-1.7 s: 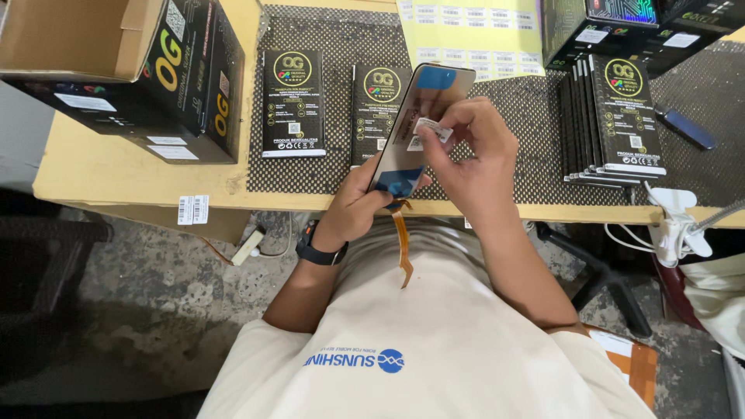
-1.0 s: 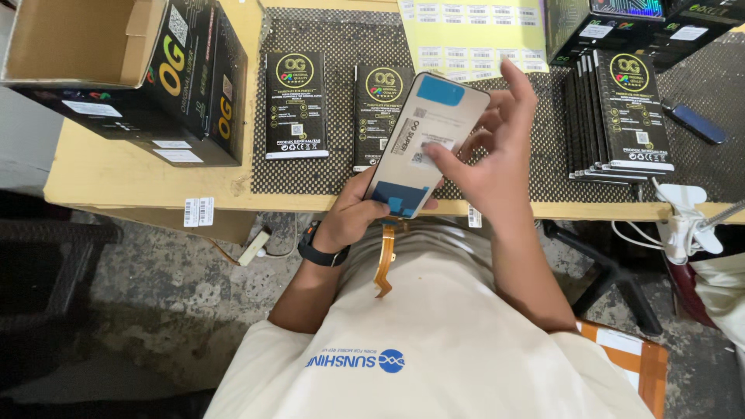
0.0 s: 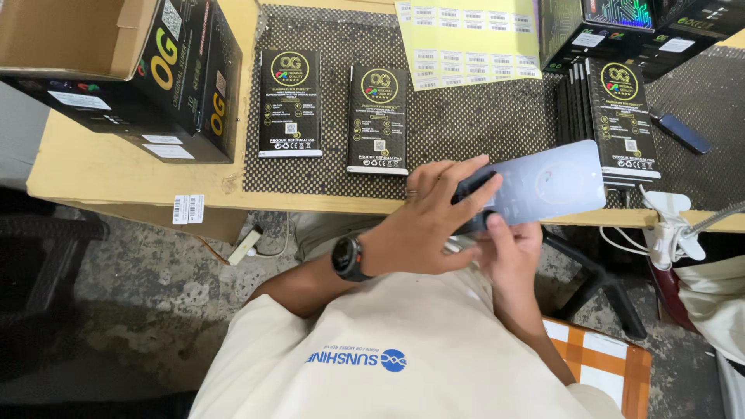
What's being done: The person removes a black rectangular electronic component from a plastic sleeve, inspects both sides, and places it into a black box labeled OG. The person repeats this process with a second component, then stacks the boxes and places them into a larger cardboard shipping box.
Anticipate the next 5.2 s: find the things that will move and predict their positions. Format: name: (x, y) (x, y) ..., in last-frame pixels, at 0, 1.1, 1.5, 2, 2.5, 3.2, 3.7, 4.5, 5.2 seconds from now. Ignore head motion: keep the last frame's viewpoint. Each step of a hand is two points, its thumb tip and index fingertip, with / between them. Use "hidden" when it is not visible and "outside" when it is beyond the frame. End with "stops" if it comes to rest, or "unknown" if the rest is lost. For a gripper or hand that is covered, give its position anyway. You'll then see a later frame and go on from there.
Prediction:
phone screen with orange flex cable: (530, 189) (603, 166) (561, 128) hidden hidden hidden hidden hidden hidden
flat black OG sleeve: (377, 119) (438, 165) (435, 160) (418, 132) (685, 95) (626, 119) stops
flat black OG sleeve: (290, 102) (290, 102) (290, 102) (290, 102) (293, 98) (357, 131) (448, 193) (448, 191) (381, 110)
left hand: (482, 256)/(506, 187) (431, 205)/(428, 136) (434, 207)/(419, 130) (423, 188)/(390, 110) (346, 153)/(315, 116) (361, 174)/(348, 129) (424, 220)/(437, 190) (422, 220)/(434, 190) (390, 159)/(366, 141)
right hand: (497, 216)/(501, 209) (568, 201)/(595, 183) (499, 169)/(523, 143) (383, 230)/(418, 145) (697, 137)/(743, 81) (589, 184)/(581, 190) (520, 199)/(518, 201) (506, 206)/(506, 202) (716, 225)/(719, 185)

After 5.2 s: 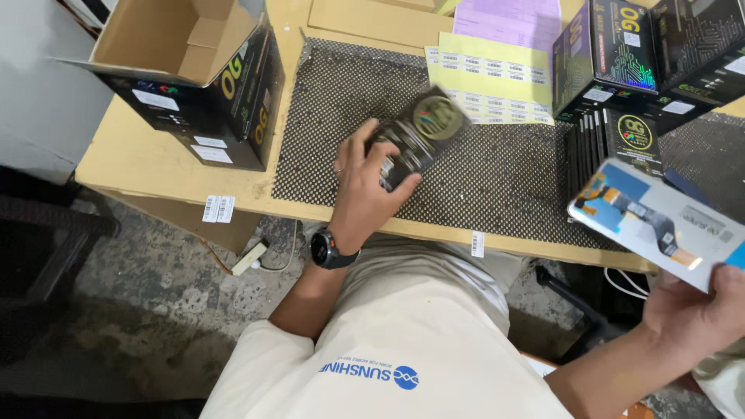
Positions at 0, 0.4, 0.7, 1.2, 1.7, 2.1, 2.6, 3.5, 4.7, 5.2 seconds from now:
phone screen with orange flex cable: (663, 227) (598, 233) (529, 258) (507, 140) (467, 129) (460, 123) (444, 116) (479, 138) (540, 199) (521, 193)
flat black OG sleeve: (417, 137) (386, 137) (392, 141) stops
left hand: (418, 183)/(398, 164) (424, 192)/(404, 166) (468, 256)/(515, 248) (462, 231)/(480, 183) (462, 242)/(480, 160) (450, 235)/(466, 153) (442, 203)/(469, 161) (474, 245)/(481, 195) (474, 253)/(464, 183) (459, 252)/(470, 247)
right hand: (725, 274)/(726, 238) (664, 261)/(663, 253) (593, 231)/(581, 251) (545, 237)/(495, 243) (458, 243)/(455, 244) (436, 264)/(439, 260) (487, 288)/(486, 284) (476, 247)/(553, 197) (525, 234)/(533, 210) (617, 191)/(613, 186)

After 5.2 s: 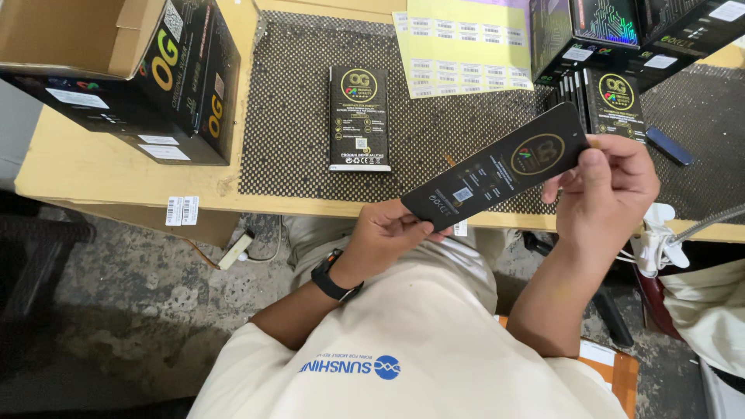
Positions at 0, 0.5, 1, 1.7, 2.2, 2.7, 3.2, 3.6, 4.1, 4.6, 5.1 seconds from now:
phone screen with orange flex cable: (495, 166) (462, 136) (462, 192) (474, 196) (472, 190) (470, 224) (473, 219) (466, 202) (472, 231) (457, 168) (487, 158)
left hand: (434, 234)/(445, 227) (419, 220)/(410, 219) (395, 234)/(403, 209) (384, 222)/(383, 180) (381, 214)/(382, 179) (391, 233)/(418, 190) (399, 198)/(426, 188) (394, 178)/(401, 194) (409, 215)/(402, 235) (388, 190)/(405, 163) (422, 210)/(428, 171)
right hand: (593, 157)/(589, 152) (437, 265)/(455, 278) (544, 271)/(540, 265) (536, 289)/(535, 278) (556, 256)/(551, 245) (549, 270)/(551, 269) (563, 215)/(557, 222) (576, 181)/(567, 182) (600, 171)/(597, 177) (581, 246)/(578, 239) (523, 224)/(519, 164)

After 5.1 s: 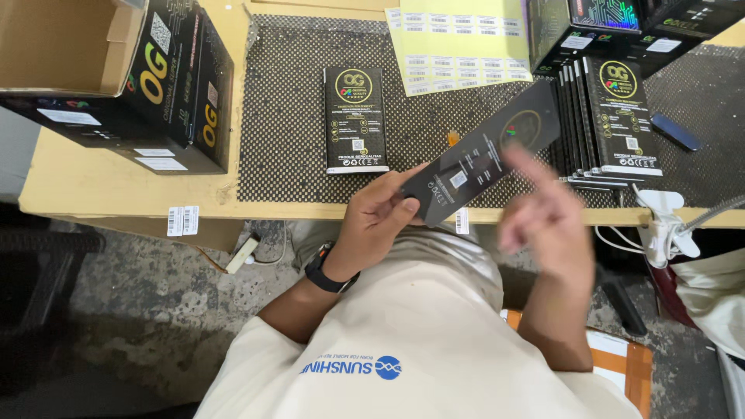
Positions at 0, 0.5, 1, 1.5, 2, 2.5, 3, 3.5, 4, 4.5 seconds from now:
phone screen with orange flex cable: (482, 152) (480, 121) (494, 130) (488, 134) (508, 150) (534, 148) (539, 152) (501, 147) (398, 133) (411, 139)
small white barcode sticker: (462, 220) (462, 220) (462, 220) (462, 220) (462, 220) (462, 220) (462, 220) (462, 220) (462, 220) (499, 205)
left hand: (418, 208)/(423, 168) (429, 210)/(422, 173) (439, 216)/(433, 180) (442, 217)/(435, 182) (426, 208)/(432, 179) (421, 195)/(423, 140) (461, 204)/(472, 188) (456, 225)/(459, 157) (403, 207)/(406, 160) (406, 220)/(420, 165)
right hand: (521, 219)/(516, 157) (455, 217)/(460, 173) (470, 193)/(467, 186) (510, 163)/(464, 179) (477, 202)/(484, 181) (502, 200)/(511, 182) (500, 195)/(513, 181) (461, 211)/(472, 197) (482, 250)/(483, 223) (539, 237)/(512, 217)

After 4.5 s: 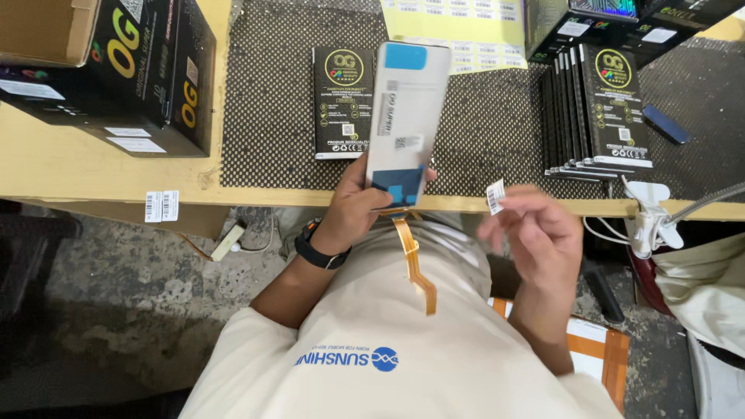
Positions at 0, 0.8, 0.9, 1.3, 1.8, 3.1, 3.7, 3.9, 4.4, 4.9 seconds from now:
phone screen with orange flex cable: (405, 126) (436, 149) (443, 156) (447, 162) (455, 159) (557, 183) (599, 188) (618, 171) hidden hidden
flat black OG sleeve: (342, 102) (342, 102) (342, 102) (342, 102) (342, 102) (387, 157) (494, 199) (556, 183) (686, 92) (612, 100)
small white barcode sticker: (496, 196) (445, 149) (448, 158) (455, 164) hidden hidden hidden hidden hidden hidden
left hand: (399, 210)/(414, 153) (412, 219)/(432, 164) (422, 243)/(445, 184) (414, 245)/(442, 191) (431, 238)/(451, 172) (397, 199)/(384, 124) (463, 244)/(499, 169) (514, 239)/(544, 148) (628, 135)/(633, 46) (614, 123)/(560, 82)
right hand: (532, 229)/(505, 208) (432, 156)/(482, 143) (449, 154)/(510, 131) (491, 169)/(548, 123) (484, 248)/(490, 211) (540, 221)/(561, 191) (547, 225)/(567, 198) (573, 219)/(579, 181) (655, 138)/(660, 123) (628, 114)/(643, 92)

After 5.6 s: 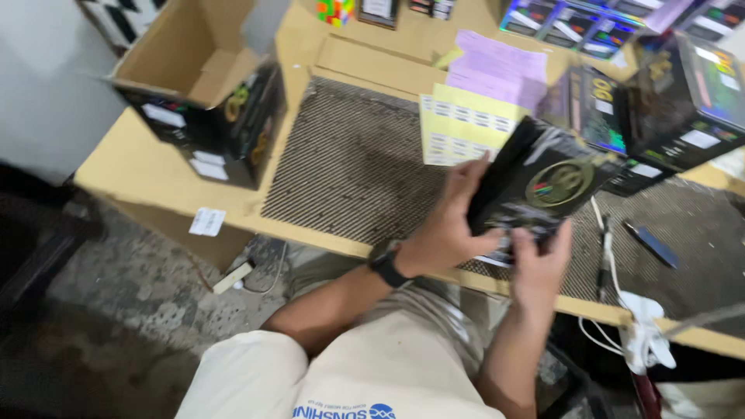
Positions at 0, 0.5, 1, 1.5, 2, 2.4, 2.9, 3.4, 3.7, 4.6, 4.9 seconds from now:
flat black OG sleeve: (542, 198) (429, 221) (426, 197) (476, 212) (593, 312) (533, 275) (516, 242) stops
stack of black OG sleeves: (536, 186) (436, 190) (439, 169) (493, 181) (601, 280) (554, 247) (522, 213) stops
open black OG cardboard box: (192, 76) (192, 76) (192, 76) (192, 76) (378, 98) (388, 153) stops
left hand: (501, 234)/(492, 152) (406, 232)/(392, 158) (393, 216)/(391, 152) (138, 120)/(59, 85) (441, 113)/(436, 131) (483, 228)/(475, 190) (505, 282)/(483, 187) (496, 276)/(480, 187) stops
right hand: (516, 233)/(551, 207) (423, 234)/(439, 204) (411, 229)/(427, 186) (454, 220)/(480, 203) (561, 310)/(592, 260) (499, 271)/(524, 243) (476, 265)/(500, 240) (516, 277)/(587, 231) (534, 290)/(583, 239) (621, 278)/(603, 223) (501, 282)/(556, 205)

